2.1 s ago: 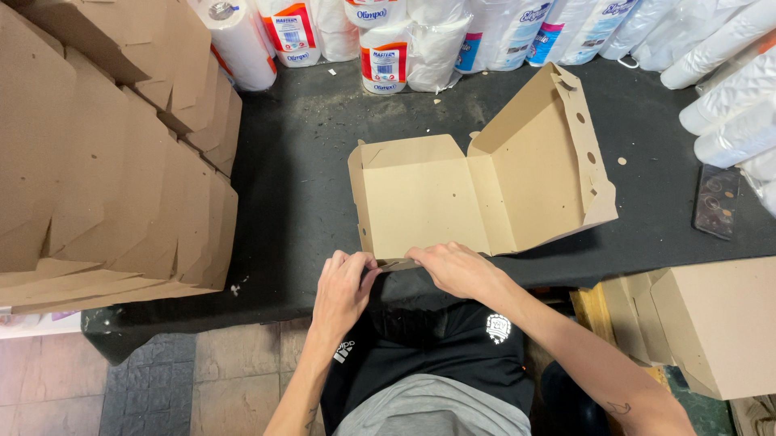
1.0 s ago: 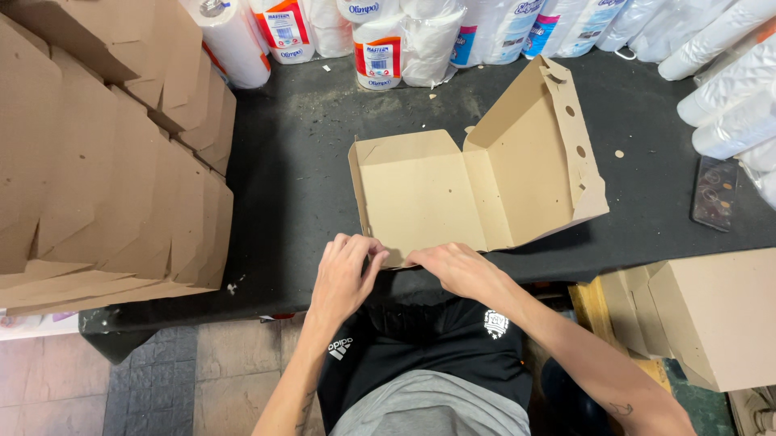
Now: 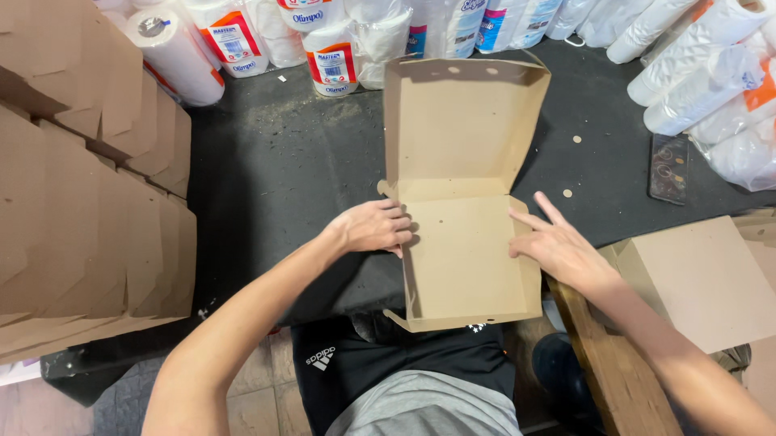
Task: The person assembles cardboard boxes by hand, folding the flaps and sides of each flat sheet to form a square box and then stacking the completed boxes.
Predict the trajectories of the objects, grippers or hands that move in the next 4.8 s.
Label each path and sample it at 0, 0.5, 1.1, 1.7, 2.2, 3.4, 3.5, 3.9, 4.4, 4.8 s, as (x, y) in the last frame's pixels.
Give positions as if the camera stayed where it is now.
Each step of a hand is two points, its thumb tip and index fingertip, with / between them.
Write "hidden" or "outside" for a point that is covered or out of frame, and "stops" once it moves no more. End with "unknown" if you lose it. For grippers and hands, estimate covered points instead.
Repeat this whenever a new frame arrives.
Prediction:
brown cardboard box: (461, 200) (378, 198) (374, 198) (373, 199) (388, 205) (379, 198) (377, 198) (368, 182) (374, 165) (374, 160)
left hand: (400, 258)/(403, 233) (419, 274)/(401, 254) (422, 265)/(403, 252) (409, 291)/(398, 255) (355, 271)/(352, 272) (352, 271)/(358, 269) (354, 275)/(357, 265) (305, 323)/(316, 306) (384, 304)/(403, 281) (416, 282)/(418, 270)
right hand: (531, 253)/(514, 257) (489, 310)/(495, 285) (499, 267)/(496, 266) (498, 256)/(494, 250) (436, 277)/(430, 262) (379, 268)/(381, 270) (378, 268)/(381, 271) (399, 247)/(399, 242) (414, 256)/(412, 245) (437, 285)/(432, 274)

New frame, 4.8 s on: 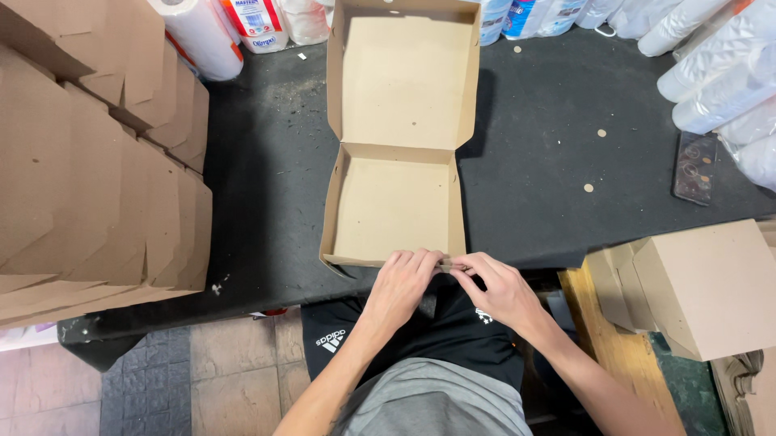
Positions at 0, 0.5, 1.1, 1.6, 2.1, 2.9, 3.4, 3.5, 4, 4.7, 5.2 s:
brown cardboard box: (400, 143) (396, 143) (394, 143) (394, 145) (394, 144) (393, 205) (396, 204) (397, 204) (360, 193) (260, 113) (252, 114)
left hand: (435, 269)/(438, 258) (337, 273)/(345, 261) (339, 265)/(350, 253) (337, 272)/(352, 251) (331, 253)/(325, 233) (317, 245)/(336, 241) (352, 241)/(338, 251) (356, 242)/(339, 248) (350, 247)/(334, 240) (233, 140)/(213, 176) (228, 147)/(202, 180)
right hand: (456, 273)/(452, 262) (463, 262)/(459, 254) (447, 263)/(441, 262) (444, 263)/(434, 263) (453, 173)/(461, 145) (491, 203)/(472, 203) (458, 224)/(462, 212) (451, 226)/(457, 216) (421, 238)/(428, 208) (433, 232)/(439, 237) (433, 232)/(438, 236)

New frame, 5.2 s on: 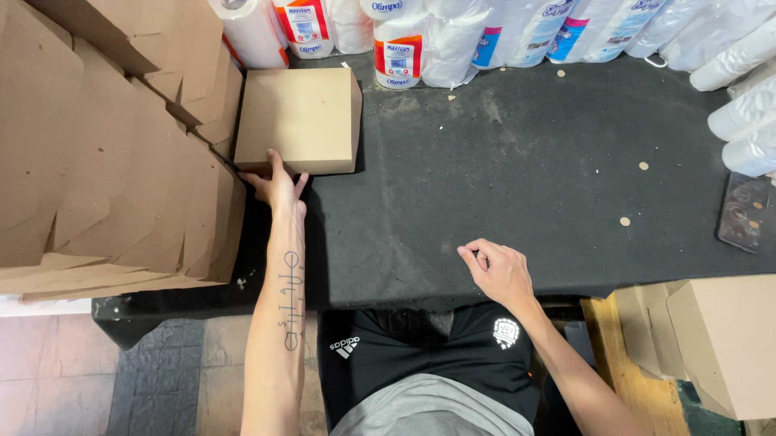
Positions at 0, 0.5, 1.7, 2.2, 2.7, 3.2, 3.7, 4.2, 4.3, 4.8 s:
brown cardboard box: hidden hidden outside outside outside outside outside (505, 211) stops
left hand: (270, 148)/(242, 177) (338, 161)/(269, 151) (431, 300)/(418, 276) (384, 297)/(380, 269) (395, 297)/(390, 265) (431, 299)/(423, 277) (431, 309)/(424, 287) (450, 314)/(443, 310) (464, 317)/(462, 316) (484, 269)/(483, 269)
right hand: (463, 251)/(467, 256) (462, 250)/(467, 256) outside outside outside outside outside (571, 301)/(547, 291) (549, 304)/(538, 290) (544, 279)/(538, 277)

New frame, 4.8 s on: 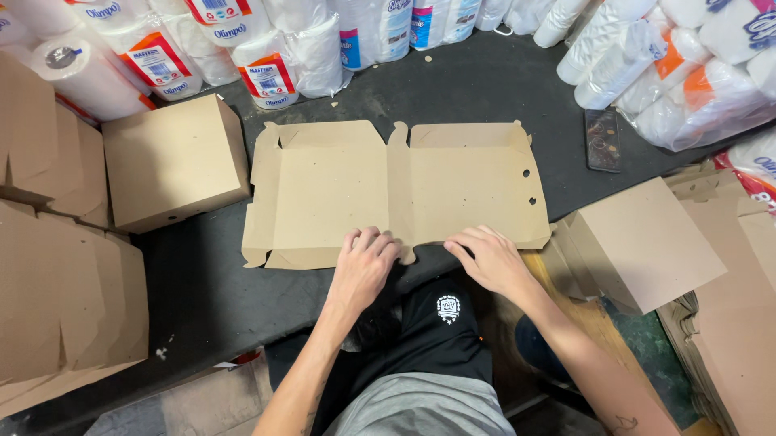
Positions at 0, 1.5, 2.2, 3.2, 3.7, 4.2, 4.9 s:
brown cardboard box: (398, 194) (403, 190) (406, 186) (434, 183) (428, 174) stops
left hand: (395, 254)/(394, 254) (406, 245)/(419, 240) (415, 246)/(443, 226) (337, 290)/(334, 275) (313, 275)/(318, 275) (337, 253)/(335, 252) (341, 256)/(331, 251)
right hand: (449, 246)/(446, 246) (442, 237)/(448, 239) (447, 234)/(453, 230) (470, 225)/(469, 233) (371, 255)/(373, 253) (372, 243)/(374, 250) (378, 245)/(376, 251)

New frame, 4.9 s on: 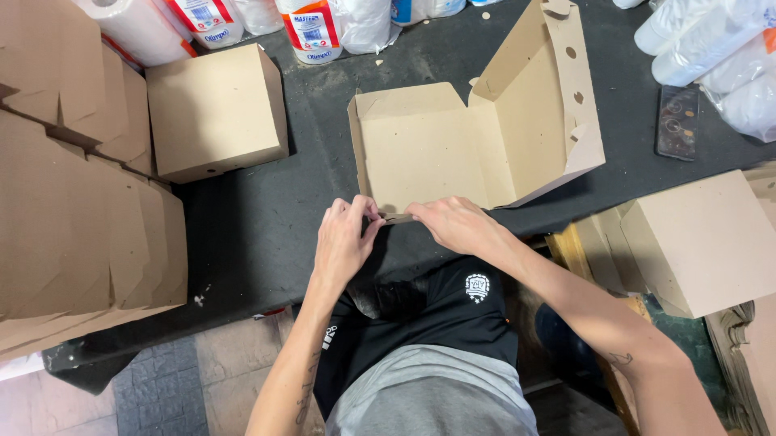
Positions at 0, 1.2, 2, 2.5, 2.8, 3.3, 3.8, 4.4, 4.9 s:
brown cardboard box: (483, 143) (447, 144) (430, 143) (430, 143) (427, 142) (423, 146) stops
left hand: (382, 224)/(373, 218) (440, 223)/(433, 206) (448, 221)/(444, 205) (448, 221)/(444, 206) (446, 222)/(444, 208) (371, 216)/(382, 211) (387, 215)/(389, 212) (389, 215)/(390, 200) (363, 230)/(370, 203)
right hand: (421, 216)/(418, 222) (542, 237)/(537, 226) (544, 236)/(542, 227) (532, 232)/(529, 221) (541, 232)/(539, 221) (519, 217)/(517, 206) (427, 211)/(434, 209) (408, 211)/(418, 210) (401, 238)/(403, 233)

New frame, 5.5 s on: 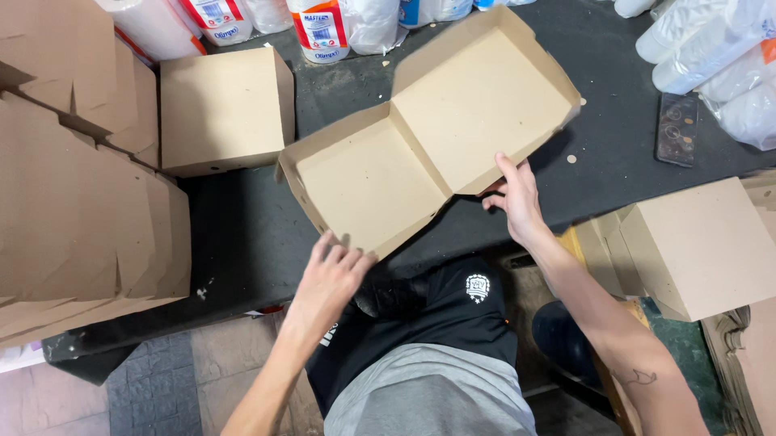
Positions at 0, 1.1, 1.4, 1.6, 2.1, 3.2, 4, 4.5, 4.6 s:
brown cardboard box: (424, 143) (405, 120) (406, 119) (405, 120) (399, 121) (401, 121) (403, 180) stops
left hand: (356, 272)/(373, 259) (449, 233)/(441, 225) (386, 251)/(379, 242) (354, 262)/(348, 247) (338, 243)/(343, 241) (342, 237)/(339, 230) (327, 234)/(340, 220) (341, 223)/(346, 232) (347, 226)/(345, 234)
right hand: (500, 154)/(502, 156) (482, 233)/(479, 224) (478, 233)/(473, 229) (468, 233)/(464, 231) (457, 235)/(454, 234) (458, 129)/(465, 110) (494, 170)/(485, 164) (471, 198)/(478, 182) (465, 202)/(469, 188)

